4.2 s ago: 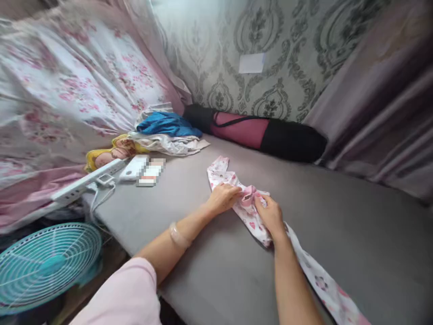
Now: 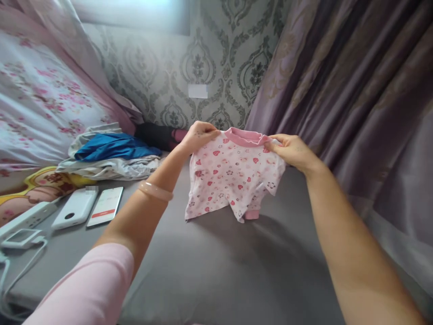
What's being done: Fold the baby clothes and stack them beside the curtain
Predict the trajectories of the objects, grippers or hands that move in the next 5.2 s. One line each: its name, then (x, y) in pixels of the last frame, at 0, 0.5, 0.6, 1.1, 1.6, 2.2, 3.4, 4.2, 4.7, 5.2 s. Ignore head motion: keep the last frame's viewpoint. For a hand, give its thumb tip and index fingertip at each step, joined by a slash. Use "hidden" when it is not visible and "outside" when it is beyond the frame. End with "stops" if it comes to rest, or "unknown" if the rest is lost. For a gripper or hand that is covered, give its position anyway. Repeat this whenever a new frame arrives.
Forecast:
pink patterned long-sleeve baby shirt: (230, 176) (233, 175) (235, 175) (250, 186) (244, 267) (222, 248) (219, 220) (221, 214) (219, 209) (219, 208)
left hand: (220, 134)/(219, 139) (213, 133)/(213, 137) (212, 131)/(214, 133) (195, 131)/(200, 124) (195, 162)/(200, 155) (206, 189)/(203, 192) (215, 175)/(214, 177) (229, 178)/(231, 179) (236, 192)/(245, 187) (246, 191)/(246, 186)
right hand: (261, 144)/(261, 146) (272, 138)/(270, 140) (275, 136)/(274, 137) (320, 158)/(316, 138) (311, 190)/(301, 180) (245, 197)/(245, 200) (236, 178)/(235, 179) (270, 209)/(275, 218) (277, 209)/(278, 212) (306, 194)/(299, 193)

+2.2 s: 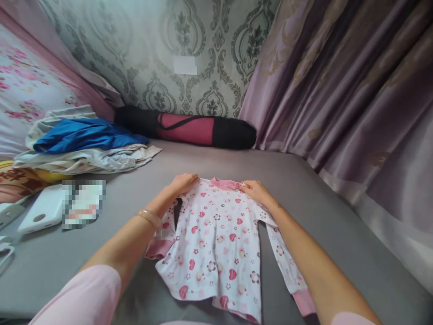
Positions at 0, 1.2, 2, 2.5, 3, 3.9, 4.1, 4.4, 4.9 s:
pink patterned long-sleeve baby shirt: (216, 239) (213, 210) (216, 204) (212, 200) (213, 199) (213, 200) stops
left hand: (199, 180)/(196, 183) (209, 164)/(208, 166) (223, 167)/(226, 167) (231, 181)/(240, 176) (241, 180)/(242, 174) (246, 187)/(248, 181) (248, 191)/(250, 183) stops
right hand: (240, 187)/(240, 189) (231, 166)/(230, 167) (265, 198)/(270, 207) (273, 198)/(274, 201) (303, 182)/(296, 181) (270, 179)/(266, 179) (264, 182)/(262, 182) (264, 179)/(262, 180) (260, 174)/(257, 174)

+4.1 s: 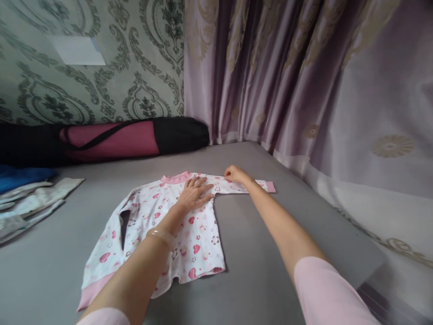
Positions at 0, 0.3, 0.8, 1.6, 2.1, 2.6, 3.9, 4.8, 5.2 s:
left hand: (212, 196)/(213, 186) (212, 197)/(213, 187) (212, 197)/(213, 187) (212, 196)/(211, 183) (211, 193)/(210, 183) (212, 194)/(210, 183) (223, 224)/(218, 217) (237, 252)/(235, 257) (233, 256)/(233, 261)
right hand: (227, 179)/(225, 180) (226, 176)/(225, 177) (221, 172)/(219, 173) (212, 173)/(209, 172) (246, 178)/(248, 173) (263, 179)/(264, 178) (225, 191)/(224, 182) (223, 189)/(216, 190) (224, 185)/(216, 187)

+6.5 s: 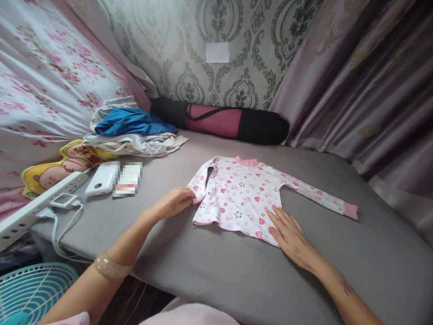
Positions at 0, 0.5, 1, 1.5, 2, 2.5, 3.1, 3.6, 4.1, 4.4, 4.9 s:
left hand: (195, 201)/(196, 202) (160, 159)/(159, 163) (164, 144)/(165, 146) (167, 151)/(162, 153) (210, 161)/(210, 157) (188, 159)/(184, 154) (183, 159)/(180, 157) (197, 203)/(190, 208) (207, 208)/(198, 213) (203, 202)/(196, 200) (200, 207)/(192, 209)
right hand: (270, 229)/(266, 213) (271, 222)/(266, 211) (225, 163)/(225, 159) (219, 165)/(222, 158) (219, 165)/(222, 158) unknown

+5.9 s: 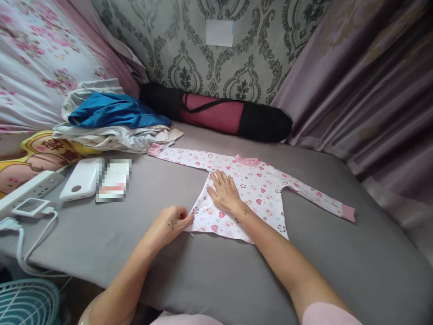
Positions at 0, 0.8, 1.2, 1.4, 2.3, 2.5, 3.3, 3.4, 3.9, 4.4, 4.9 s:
pink patterned long-sleeve baby shirt: (242, 196) (241, 198) (240, 198) (237, 197) (244, 198) (238, 199) (234, 202) (236, 202) (236, 200) stops
left hand: (194, 215)/(183, 226) (192, 217)/(179, 228) (210, 198)/(204, 198) (232, 201)/(230, 185) (229, 216)/(230, 204) (253, 227)/(255, 216) (260, 233)/(262, 219) (260, 232)/(262, 221) (266, 244)/(264, 224) (268, 246)/(263, 223) (259, 232)/(257, 227)
right hand: (208, 187)/(213, 174) (197, 228)/(199, 205) (239, 202)/(232, 194) (252, 185)/(254, 176) (271, 264)/(258, 250) (277, 190)/(270, 195) (276, 167)/(273, 166) (275, 166)/(270, 163) (248, 168)/(254, 161) (226, 165)/(229, 157) (224, 169)/(224, 161)

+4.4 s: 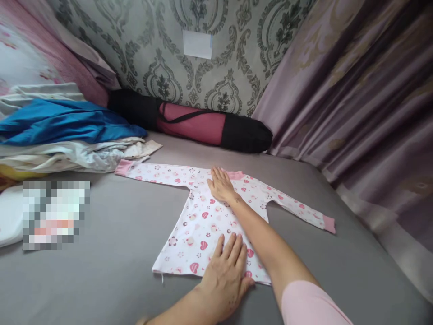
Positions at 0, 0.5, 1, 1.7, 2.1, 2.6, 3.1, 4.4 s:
pink patterned long-sleeve baby shirt: (220, 219) (219, 218) (222, 217) (225, 223) (222, 227) (224, 223) (220, 214) (228, 223)
left hand: (254, 279)/(248, 248) (243, 262)/(241, 254) (219, 237)/(220, 226) (248, 283)/(250, 255) (250, 293)/(261, 269) (252, 295)/(261, 269) (265, 254)/(261, 250) (257, 178)/(258, 180)
right hand: (207, 180)/(211, 170) (206, 186)/(206, 175) (219, 218)/(223, 202) (271, 290)/(258, 263) (302, 245)/(293, 247) unknown

